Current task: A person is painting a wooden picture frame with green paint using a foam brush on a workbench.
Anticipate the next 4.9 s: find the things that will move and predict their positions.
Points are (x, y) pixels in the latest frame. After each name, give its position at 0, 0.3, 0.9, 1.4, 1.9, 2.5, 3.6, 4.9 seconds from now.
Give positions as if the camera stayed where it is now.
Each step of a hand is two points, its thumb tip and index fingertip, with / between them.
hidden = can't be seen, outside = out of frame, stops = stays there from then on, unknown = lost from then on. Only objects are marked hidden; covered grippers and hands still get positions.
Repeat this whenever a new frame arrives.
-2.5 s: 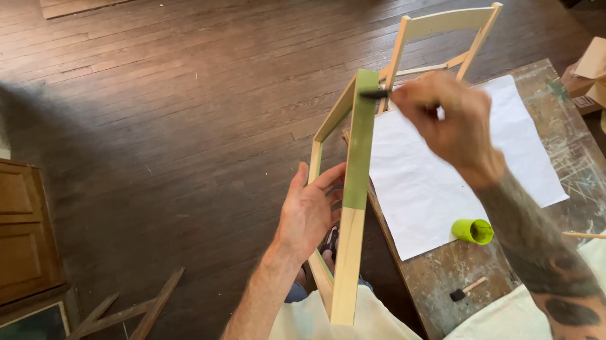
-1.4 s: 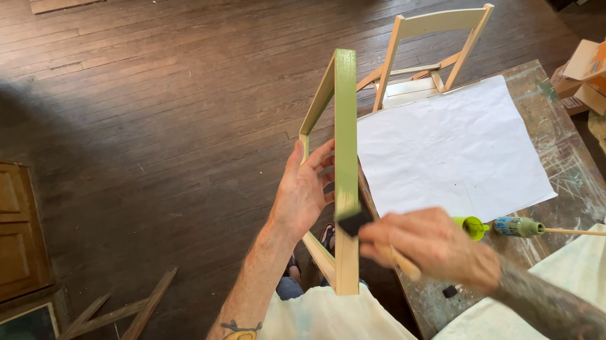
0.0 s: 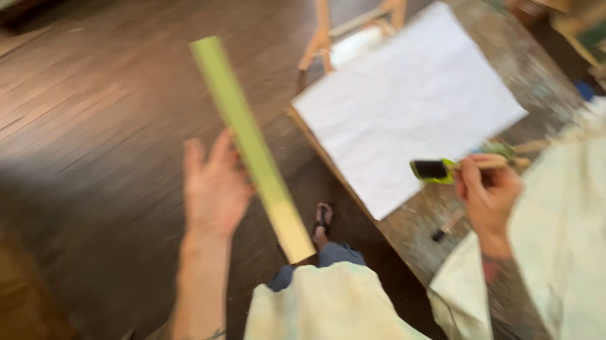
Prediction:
wooden picture frame, partly green: (254, 156) (262, 152) (269, 148) (288, 138) (286, 141) (306, 128) (199, 164) (189, 151)
black foam brush with long wooden handle: (456, 167) (484, 184) (444, 170) (469, 182) (487, 162) (375, 149) (269, 204) (252, 197)
left hand: (192, 142)/(239, 128) (206, 150)/(243, 134) (220, 132)/(238, 123) (248, 119)/(258, 115) (233, 131)/(269, 129) (270, 115)/(299, 101) (137, 161)/(191, 123) (116, 149)/(172, 110)
right hand: (468, 157)/(470, 168) (489, 180)/(480, 181) (441, 165)/(440, 171) (478, 179)/(470, 181) (497, 150)/(493, 160) (357, 146)/(357, 147) (257, 214)/(253, 198) (251, 198)/(243, 194)

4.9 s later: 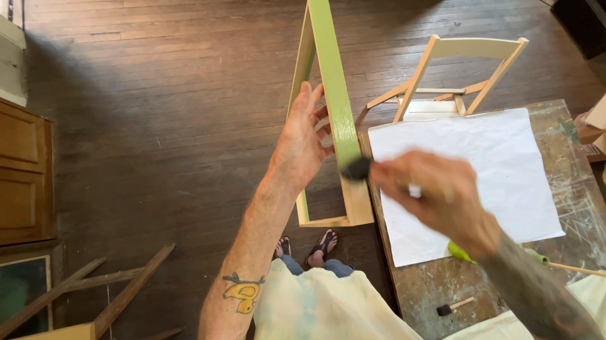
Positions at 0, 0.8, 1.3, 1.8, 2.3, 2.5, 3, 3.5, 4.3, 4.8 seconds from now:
wooden picture frame, partly green: (335, 118) (344, 115) (350, 117) (345, 120) (342, 121) (343, 117) (338, 117) (338, 121) (339, 126) (338, 132)
black foam brush with long wooden handle: (383, 178) (399, 198) (418, 204) (412, 254) (424, 248) (408, 259) (420, 247) (433, 194) (363, 170) (366, 133)
left hand: (303, 88)/(330, 81) (311, 81)/(338, 78) (314, 80)/(341, 76) (310, 82)/(336, 78) (305, 84)/(333, 78) (305, 82)/(333, 77) (304, 85)/(331, 79) (306, 91)/(334, 84) (305, 95)/(336, 94) (300, 106)/(337, 104)
right hand: (379, 178)/(379, 171) (381, 202)/(382, 183) (395, 207)/(396, 185) (392, 254)/(395, 234) (409, 232)/(408, 225) (387, 259)/(392, 237) (418, 254)/(410, 239) (420, 190)/(423, 197) (348, 172)/(352, 179) (349, 134)/(354, 142)

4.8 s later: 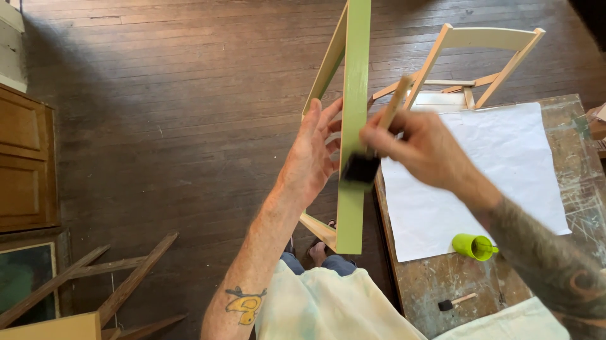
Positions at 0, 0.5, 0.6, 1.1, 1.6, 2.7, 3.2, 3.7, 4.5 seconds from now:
wooden picture frame, partly green: (348, 130) (350, 142) (350, 144) (332, 133) (330, 104) (355, 95) (329, 78) (297, 110) (309, 140)
black foam brush with long wooden handle: (379, 132) outside outside (478, 29) (400, 184) hidden (367, 48) (333, 51) (507, 276)
left hand: (310, 103)/(347, 100) (308, 115)/(352, 109) (306, 117)/(351, 112) (289, 100)/(330, 100) (278, 60)/(322, 66) (313, 33)/(353, 50) (288, 21)/(290, 20) (292, 144)/(293, 127) (300, 135)/(299, 124)
right hand: (361, 134)/(365, 142) outside outside (485, 19)/(462, 45) (380, 197)/(381, 192) (334, 214)/(359, 190) (329, 61)/(352, 54) (308, 52)/(329, 57) (516, 280)/(512, 282)

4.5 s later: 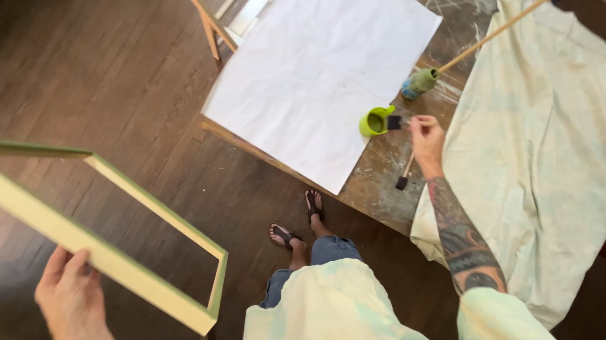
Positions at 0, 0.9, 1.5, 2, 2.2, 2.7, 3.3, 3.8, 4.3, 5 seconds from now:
wooden picture frame, partly green: (109, 236) (144, 227) (153, 217) (138, 215) (123, 213) (118, 227) (107, 260) (104, 263) (102, 267) (107, 277)
black foam brush with long wooden handle: (405, 122) (385, 118) (388, 117) (414, 120) (394, 104) (129, 177) (43, 222) (16, 186) (71, 234) (7, 140)
left hand: (87, 249)/(78, 240) (96, 238)/(94, 223) (98, 223)/(102, 217) (80, 232)/(93, 218) (84, 235)/(96, 230) (69, 245)/(108, 213) (35, 285)/(97, 239) (34, 289)/(99, 241) (27, 293)/(99, 243) (29, 296)/(103, 250)
right hand: (413, 120)/(413, 123) (383, 114)/(383, 119) (392, 113)/(389, 116) (420, 116)/(413, 123) (404, 99)/(398, 107) (116, 151)/(123, 164) (16, 210)/(42, 218) outside/(19, 189) (45, 225)/(63, 226) outside/(8, 141)

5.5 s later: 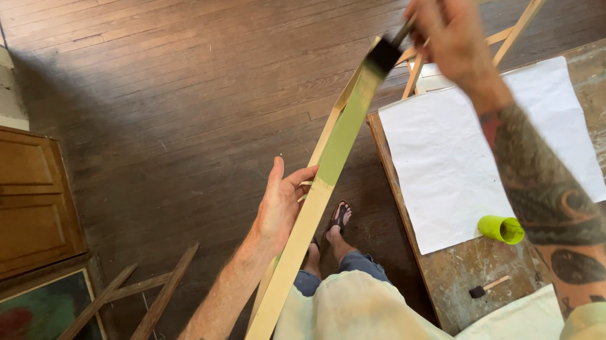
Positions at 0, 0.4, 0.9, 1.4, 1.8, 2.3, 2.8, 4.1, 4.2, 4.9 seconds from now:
wooden picture frame, partly green: (319, 194) (310, 198) (308, 201) (306, 202) (305, 202) (307, 200) (306, 196) (314, 182) stops
black foam brush with long wooden handle: (401, 34) (401, 28) (404, 23) (405, 24) (413, 20) (416, 18) outside (406, 65) (402, 61) (433, 51)
left hand: (275, 160)/(324, 169) (266, 169)/(315, 177) (260, 175)/(310, 184) (258, 177)/(308, 186) (257, 177)/(308, 186) (258, 177)/(309, 187) (257, 171)/(309, 180) (269, 155)/(320, 164) (270, 156)/(321, 165) (273, 159)/(322, 167)
right hand: (416, 5)/(415, 29) outside/(406, 19) outside/(405, 16) outside/(409, 12) outside/(416, 10) outside/(417, 12) outside/(428, 4) (401, 48)/(406, 53) (400, 41)/(406, 50) (419, 39)/(422, 51)

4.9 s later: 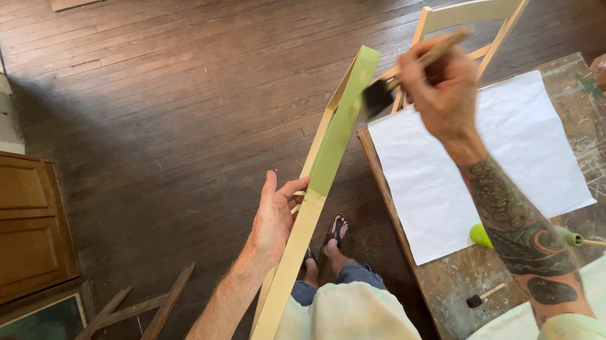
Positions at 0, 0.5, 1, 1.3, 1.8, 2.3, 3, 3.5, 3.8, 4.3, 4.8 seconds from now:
wooden picture frame, partly green: (312, 196) (314, 195) (311, 196) (309, 195) (308, 198) (307, 198) (307, 196) (308, 189) (309, 184) (319, 172) (325, 170)
black foam brush with long wooden handle: (412, 72) (384, 74) (415, 64) (393, 71) (421, 36) (384, 48) (388, 16) (364, 83) (362, 92) (349, 160) (353, 138)
left hand: (269, 174)/(316, 180) (270, 173)/(317, 180) (267, 174)/(315, 179) (265, 173)/(314, 181) (265, 175)/(312, 183) (264, 175)/(311, 183) (262, 176)/(309, 184) (265, 167)/(314, 174) (266, 161)/(316, 167) (275, 141)/(326, 147) (283, 140)/(333, 144)
right hand: (398, 61)/(401, 72) (368, 65)/(376, 68) (404, 61)/(406, 63) (384, 65)/(387, 69) (412, 25)/(413, 37) (383, 33)/(386, 43) (384, 7)/(388, 20) (356, 88)/(354, 80) (360, 99)/(349, 93) (346, 163)/(340, 152) (348, 139)/(348, 144)

